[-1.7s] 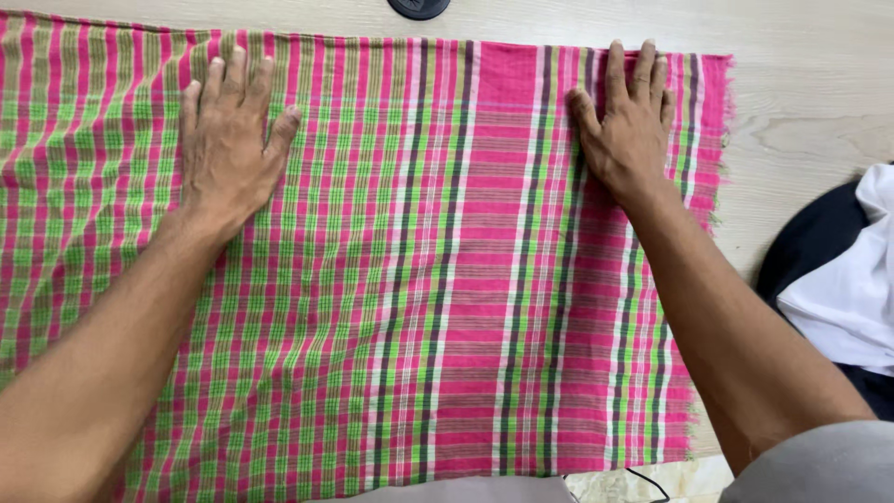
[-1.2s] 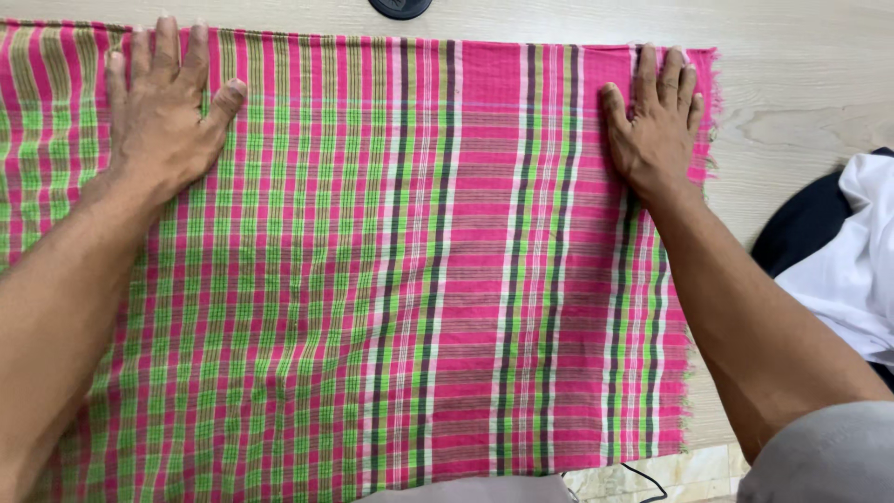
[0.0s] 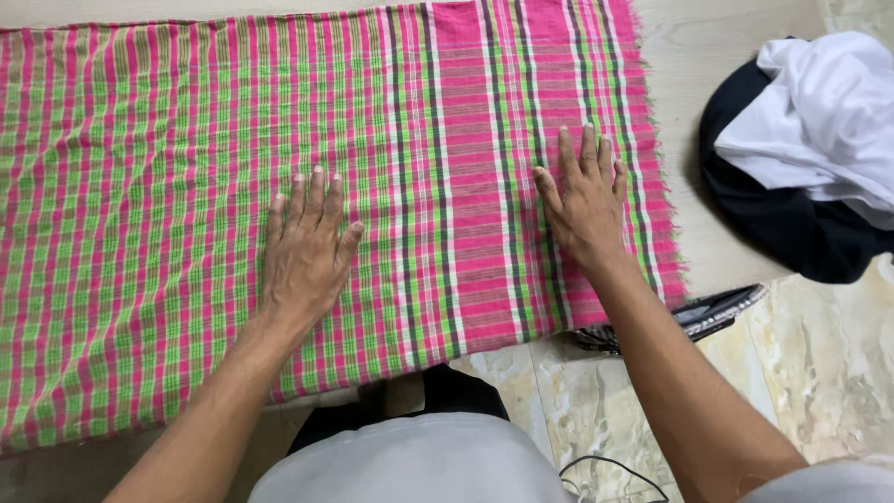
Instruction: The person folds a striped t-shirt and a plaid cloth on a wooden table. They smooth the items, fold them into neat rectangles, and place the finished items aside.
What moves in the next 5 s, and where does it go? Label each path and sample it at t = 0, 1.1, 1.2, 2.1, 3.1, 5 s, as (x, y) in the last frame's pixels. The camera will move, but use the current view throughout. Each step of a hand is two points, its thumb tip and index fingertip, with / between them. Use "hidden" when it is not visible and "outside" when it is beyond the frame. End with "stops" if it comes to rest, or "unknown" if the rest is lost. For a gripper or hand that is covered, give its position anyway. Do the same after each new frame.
pink and green plaid cloth: (328, 203) (328, 203) (328, 203) (202, 259) (157, 215) (186, 169)
left hand: (359, 228)/(333, 179) (54, 461)/(89, 446) (104, 458)/(141, 437) outside/(26, 395) outside outside
right hand: (539, 174)/(568, 129) (457, 407)/(451, 402) (415, 408)/(409, 400) (338, 351)/(310, 326) (517, 327)/(505, 309) outside

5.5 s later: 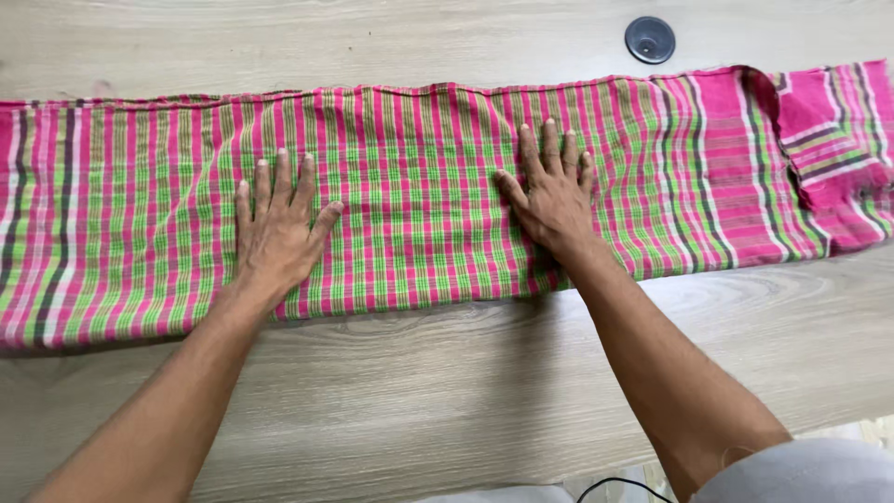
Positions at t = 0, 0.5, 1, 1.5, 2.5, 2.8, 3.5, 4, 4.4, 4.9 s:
pink and green plaid cloth: (398, 203) (410, 203) (400, 200) (453, 201) (619, 174) (583, 188) (538, 189) (519, 200) (486, 214) (612, 187)
left hand: (337, 202)/(303, 151) (311, 240)/(275, 190) (310, 241)/(273, 191) (361, 217)/(334, 165) (731, 172)/(725, 146) (555, 109)/(552, 93) (365, 112)/(328, 85) (370, 125)/(323, 95) (536, 145)/(526, 105) (695, 183)/(686, 141)
right hand: (499, 173)/(529, 124) (510, 208)/(539, 161) (511, 207)/(539, 160) (677, 169)/(682, 153) outside (787, 84)/(803, 50) (791, 111)/(824, 77) (774, 123)/(804, 97) (881, 101)/(879, 88) (886, 65)/(885, 60)

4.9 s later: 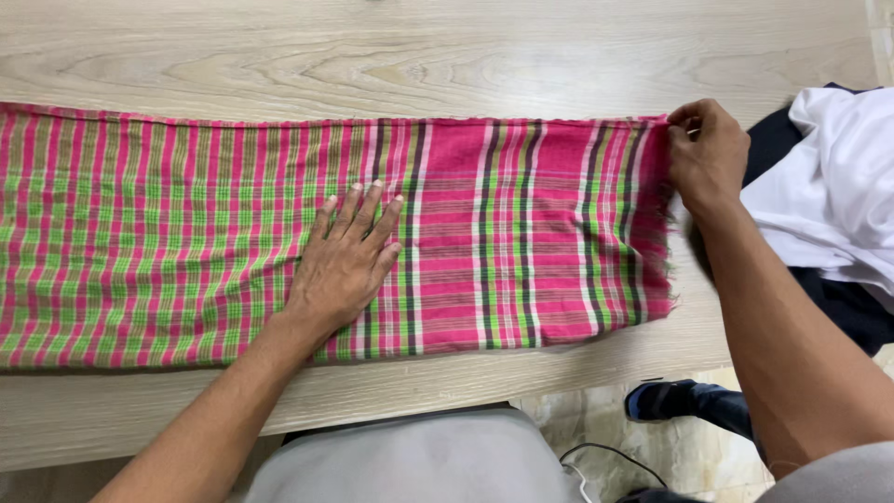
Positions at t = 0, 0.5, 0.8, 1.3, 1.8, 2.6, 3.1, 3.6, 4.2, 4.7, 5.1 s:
pink and green plaid cloth: (321, 240) (330, 238) (328, 238) (315, 236) (307, 240) (313, 240) (309, 238) (301, 239) (300, 240) (296, 239) (283, 244)
left hand: (399, 247)/(398, 197) (421, 233)/(410, 184) (428, 234)/(411, 170) (357, 208)/(342, 159) (305, 208)/(273, 155) (270, 185)/(256, 146) (253, 181)/(228, 132) (247, 180)/(225, 134) (242, 179)/(226, 136) (243, 182)/(225, 137) (246, 192)/(224, 142)
right hand: (671, 130)/(674, 124) (580, 163)/(599, 119) (599, 174)/(633, 127) (577, 193)/(606, 148) (586, 194)/(616, 149) (561, 198)/(589, 148) (555, 192)/(580, 144) (488, 198)/(511, 152) (501, 203)/(525, 155) (501, 202)/(522, 155) (493, 191)/(519, 145)

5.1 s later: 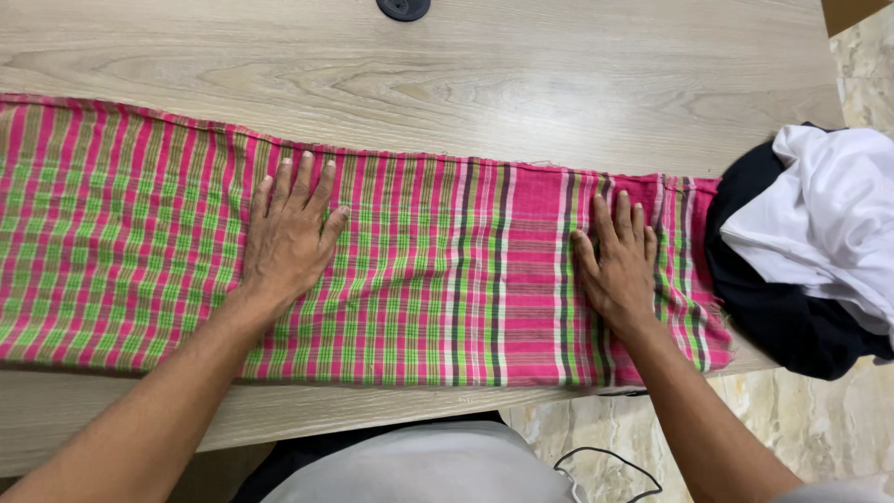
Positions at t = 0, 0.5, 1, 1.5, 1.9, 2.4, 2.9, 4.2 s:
pink and green plaid cloth: (370, 265) (353, 263) (339, 265) (335, 266) (299, 262) (228, 253) (182, 244) (107, 235)
left hand: (343, 213)/(325, 162) (280, 189)/(260, 139) (280, 190)/(259, 143) (279, 192)/(258, 144) (190, 171)/(183, 137) (24, 162)/outside (19, 163)/outside outside
right hand: (574, 234)/(598, 192) (561, 227)/(587, 183) (484, 224)/(501, 177) (486, 224)/(502, 177) (417, 198)/(436, 150) (396, 206)/(414, 157) (196, 220)/(205, 162) (177, 206)/(197, 151)

